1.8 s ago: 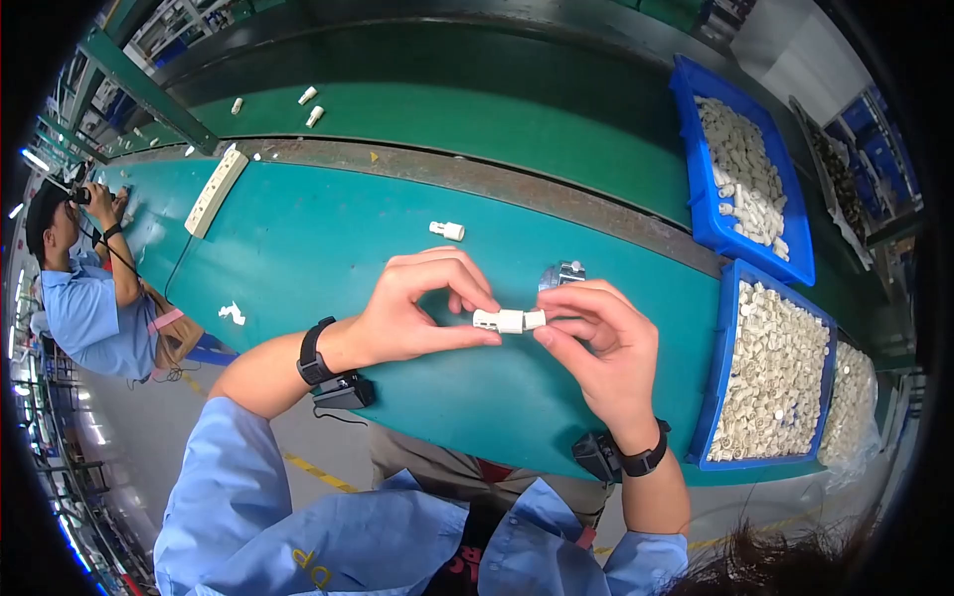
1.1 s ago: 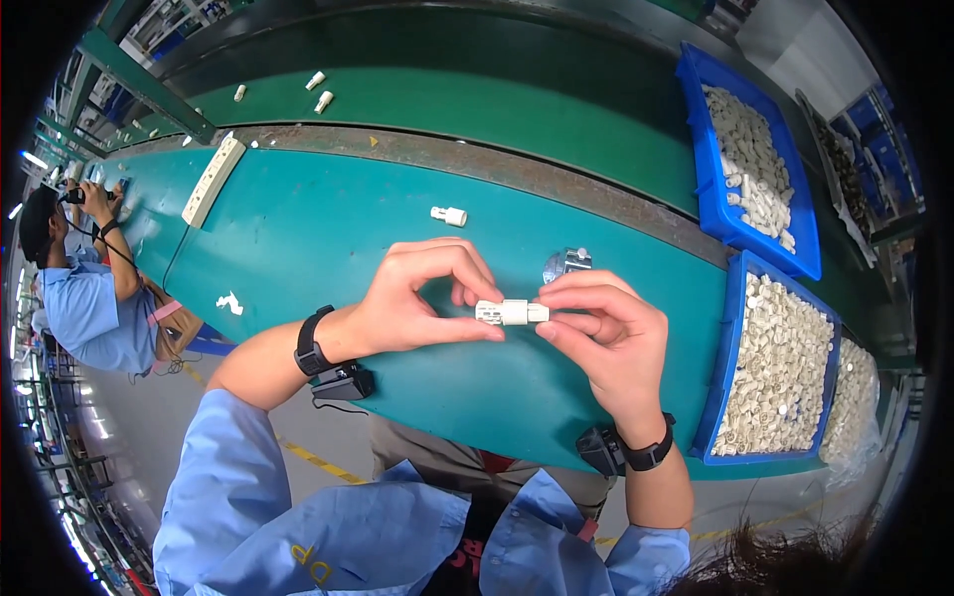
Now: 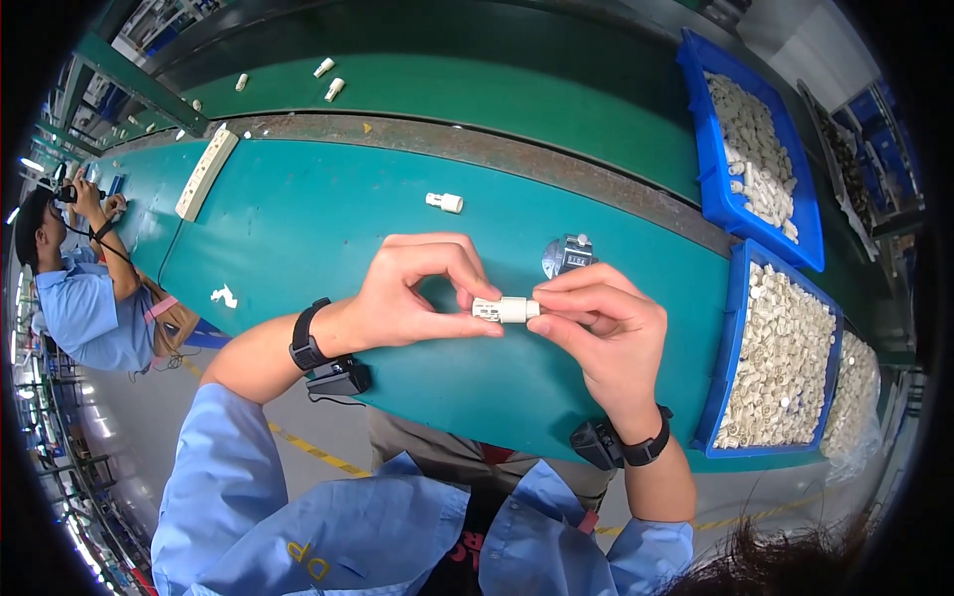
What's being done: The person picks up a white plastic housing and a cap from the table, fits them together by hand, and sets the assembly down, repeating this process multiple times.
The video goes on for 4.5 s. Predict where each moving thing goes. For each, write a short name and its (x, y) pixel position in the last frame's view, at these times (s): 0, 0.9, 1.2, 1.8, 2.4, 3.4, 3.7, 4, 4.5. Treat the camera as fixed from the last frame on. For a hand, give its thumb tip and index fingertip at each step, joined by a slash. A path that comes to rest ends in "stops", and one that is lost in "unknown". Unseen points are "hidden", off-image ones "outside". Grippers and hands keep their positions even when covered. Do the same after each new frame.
white plastic housing: (444, 201) (444, 201) (444, 201) (454, 278) (447, 319) (467, 324) stops
small white plastic cap: hidden hidden hidden hidden (736, 341) (545, 328) (532, 328) (521, 330) (518, 329)
left hand: (490, 334)/(485, 301) (473, 282)/(488, 239) (450, 239)/(464, 202) (472, 292)/(464, 257) (479, 328)/(478, 298) (489, 349)/(491, 319) (491, 345)/(493, 315) (492, 346)/(491, 318) (492, 346)/(486, 320)
right hand: (534, 323)/(540, 296) (614, 250)/(622, 219) (589, 253)/(601, 230) (739, 353)/(744, 331) (728, 355)/(731, 328) (545, 348)/(535, 321) (534, 341)/(532, 314) (526, 343)/(529, 321) (521, 340)/(524, 324)

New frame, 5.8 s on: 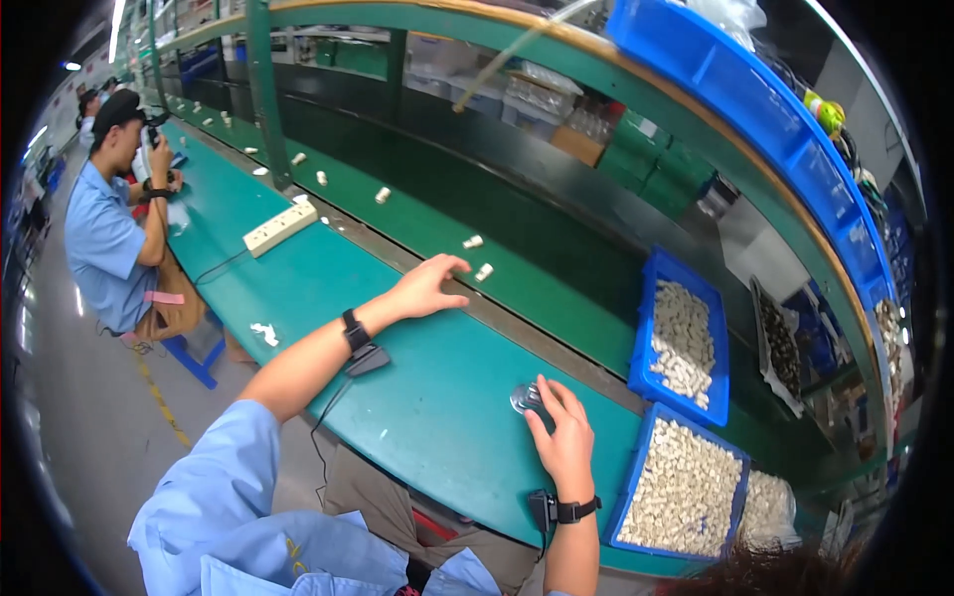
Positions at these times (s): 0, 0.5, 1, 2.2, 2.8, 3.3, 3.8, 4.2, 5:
white plastic housing: (473, 241) hidden hidden (504, 446) (508, 430) (511, 425) (507, 427) (513, 423) hidden
small white plastic cap: hidden hidden hidden (542, 453) (546, 427) (531, 429) (525, 430) (528, 426) hidden
white plastic housing: (483, 271) (482, 356) (481, 437) (460, 361) stops
left hand: (465, 303)/(467, 274) (515, 319)/(505, 297) (472, 455)/(473, 436) (497, 457)/(511, 445) (505, 446)/(516, 430) (511, 438)/(521, 423) (508, 437)/(519, 422) (515, 435)/(524, 418) (491, 375)/(500, 352)
right hand: (528, 416)/(540, 381) (598, 464)/(619, 434) (588, 494)/(603, 464) (544, 455)/(550, 439) (543, 433)/(542, 421) (532, 436)/(535, 420) (528, 435)/(531, 426) (525, 431)/(532, 418) (531, 422)/(553, 380)

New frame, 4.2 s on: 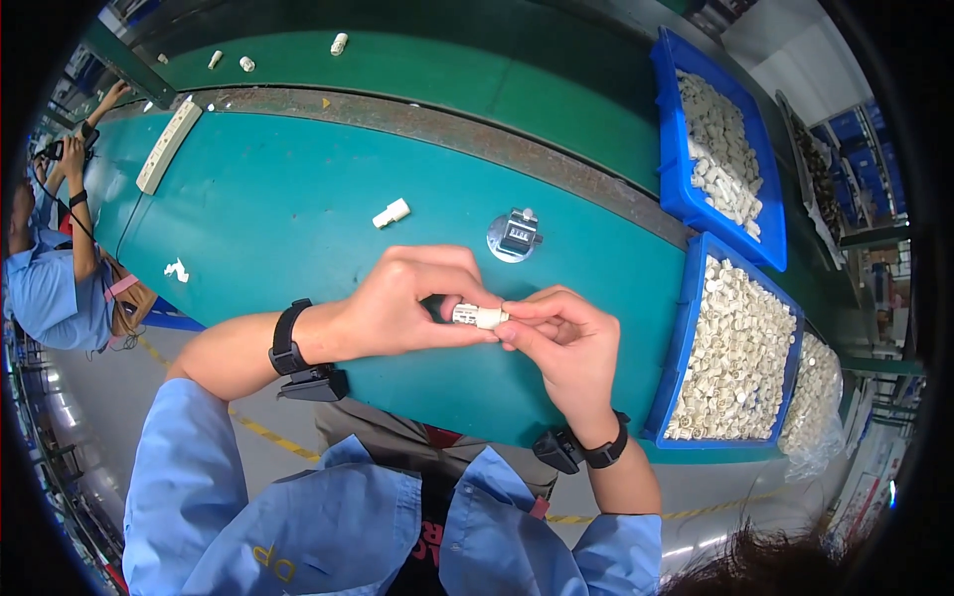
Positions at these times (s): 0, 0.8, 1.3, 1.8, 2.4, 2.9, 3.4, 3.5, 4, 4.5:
white plastic housing: (391, 213) (378, 212) (370, 212) (474, 258) (510, 310) (464, 310) stops
small white plastic cap: hidden hidden hidden hidden hidden (522, 321) (517, 316) (513, 319) (511, 317) (499, 316)
left hand: (485, 336)/(493, 306) (414, 244)/(422, 198) (360, 246)/(370, 201) (434, 327)/(462, 300) (487, 360)/(522, 329) (460, 365)/(488, 305) (473, 347)/(485, 303) (471, 346)/(482, 301) (473, 344)/(484, 298) (470, 339)/(468, 300)
right hand: (501, 327)/(508, 301) (506, 312)/(530, 230) (538, 322)/(558, 242) (697, 403)/(701, 383) (634, 416)/(642, 397) (525, 330)/(519, 302) (524, 327)/(519, 295) (521, 332)/(516, 299) (514, 333)/(517, 301) (502, 331)/(506, 302)

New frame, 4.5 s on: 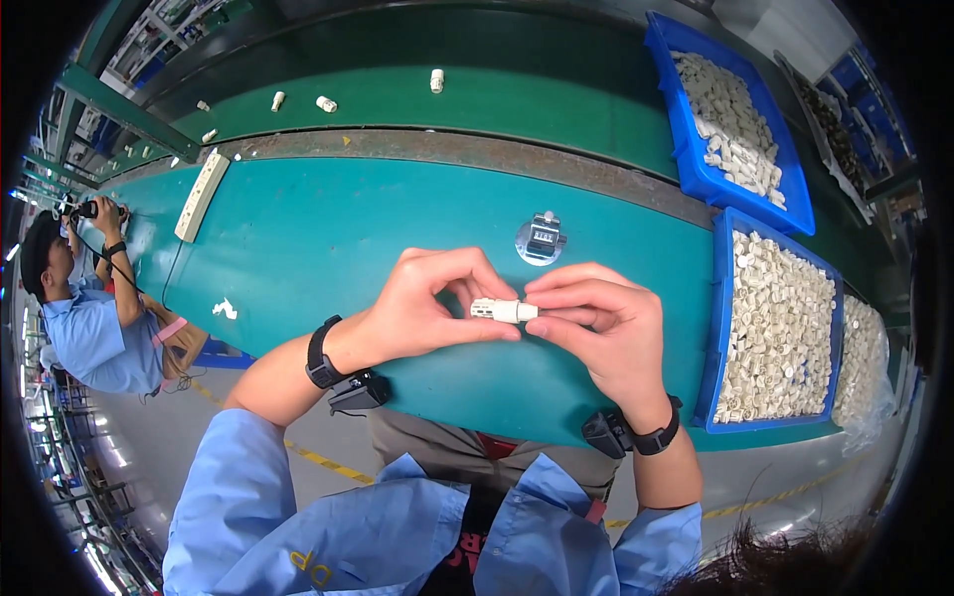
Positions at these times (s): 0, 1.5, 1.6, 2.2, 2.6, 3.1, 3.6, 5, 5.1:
white plastic housing: (496, 310) (497, 310) (497, 312) (536, 308) hidden hidden hidden hidden hidden
white plastic housing: (326, 104) (326, 104) (326, 104) (326, 104) (326, 104) (326, 104) (445, 110) hidden hidden
white plastic housing: (437, 80) (437, 80) (437, 80) (437, 80) (437, 80) (437, 80) (437, 80) (552, 139) (496, 179)
left hand: (507, 336)/(501, 301) (509, 332)/(501, 303) (509, 332)/(501, 304) (525, 350)/(540, 282) (503, 321)/(539, 233) (405, 176)/(382, 92) (439, 129)/(444, 107) (534, 146)/(532, 141) (483, 187)/(480, 182)
right hand: (533, 325)/(533, 297) (533, 322)/(530, 305) (532, 324)/(530, 306) (551, 329)/(553, 289) (819, 198)/(835, 187) (736, 379)/(758, 346) (738, 370)/(757, 341) (754, 405)/(766, 377) (752, 415)/(764, 389)

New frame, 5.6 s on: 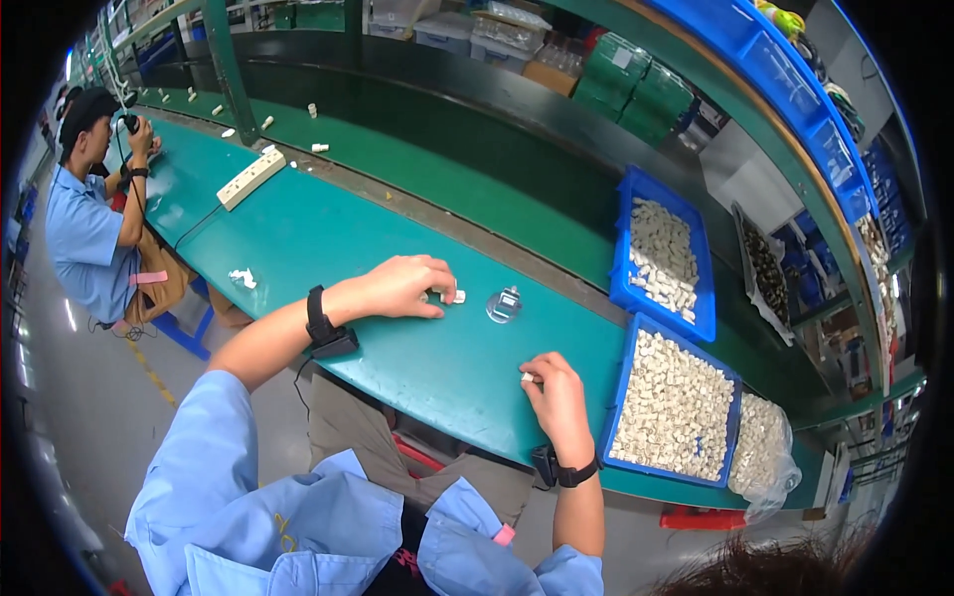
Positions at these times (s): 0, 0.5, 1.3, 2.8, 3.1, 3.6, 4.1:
white plastic housing: hidden (483, 277) (483, 295) (489, 313) hidden hidden hidden
small white plastic cap: (528, 378) (534, 301) (505, 309) (492, 323) hidden hidden hidden
white plastic housing: hidden hidden hidden (434, 273) (423, 282) (407, 295) (425, 305)
left hand: (438, 307)/(443, 298) (475, 292)/(484, 272) (470, 302)/(485, 294) (482, 309)/(504, 304) (453, 297)/(465, 297) (429, 303)/(431, 280) (416, 322)/(421, 306)
right hand: (525, 382)/(523, 366) (532, 308)/(527, 294) (507, 315)/(507, 298) (498, 328)/(497, 304) (598, 287)/(588, 273) (630, 374)/(632, 363) (629, 397)/(631, 383)

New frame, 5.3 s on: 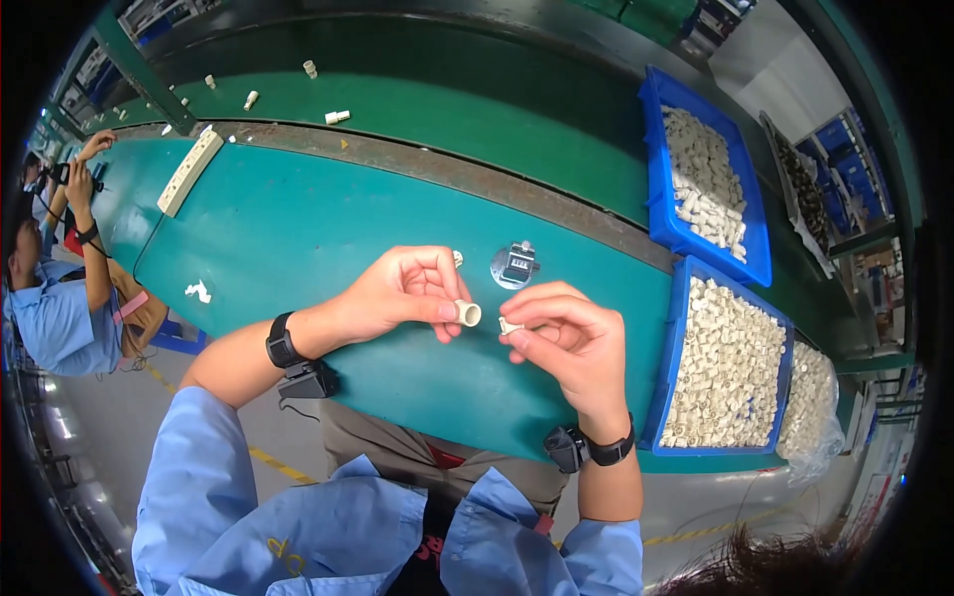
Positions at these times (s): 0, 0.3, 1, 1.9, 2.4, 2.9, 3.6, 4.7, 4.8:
white plastic housing: (467, 313) (459, 314) (466, 315) (486, 320) hidden hidden hidden hidden hidden
small white plastic cap: (510, 326) (497, 327) (486, 317) (499, 320) hidden hidden hidden hidden hidden
white plastic housing: (337, 116) (337, 116) (337, 116) (337, 116) (337, 116) (337, 116) (391, 139) (465, 316) (467, 321)
left hand: (455, 314)/(448, 298) (462, 322)/(449, 301) (459, 307)/(445, 299) (476, 316)/(462, 307) (448, 288)/(459, 262) (475, 329)/(515, 256) (403, 147)/(405, 128) (458, 335)/(474, 308) (457, 339)/(475, 314)
right hand: (514, 334)/(511, 311) (500, 333)/(499, 310) (490, 330)/(492, 307) (490, 338)/(490, 305) (728, 229)/(727, 208) (689, 399)/(700, 376) (693, 410)/(699, 397) (506, 338)/(505, 314) (504, 339)/(505, 313)

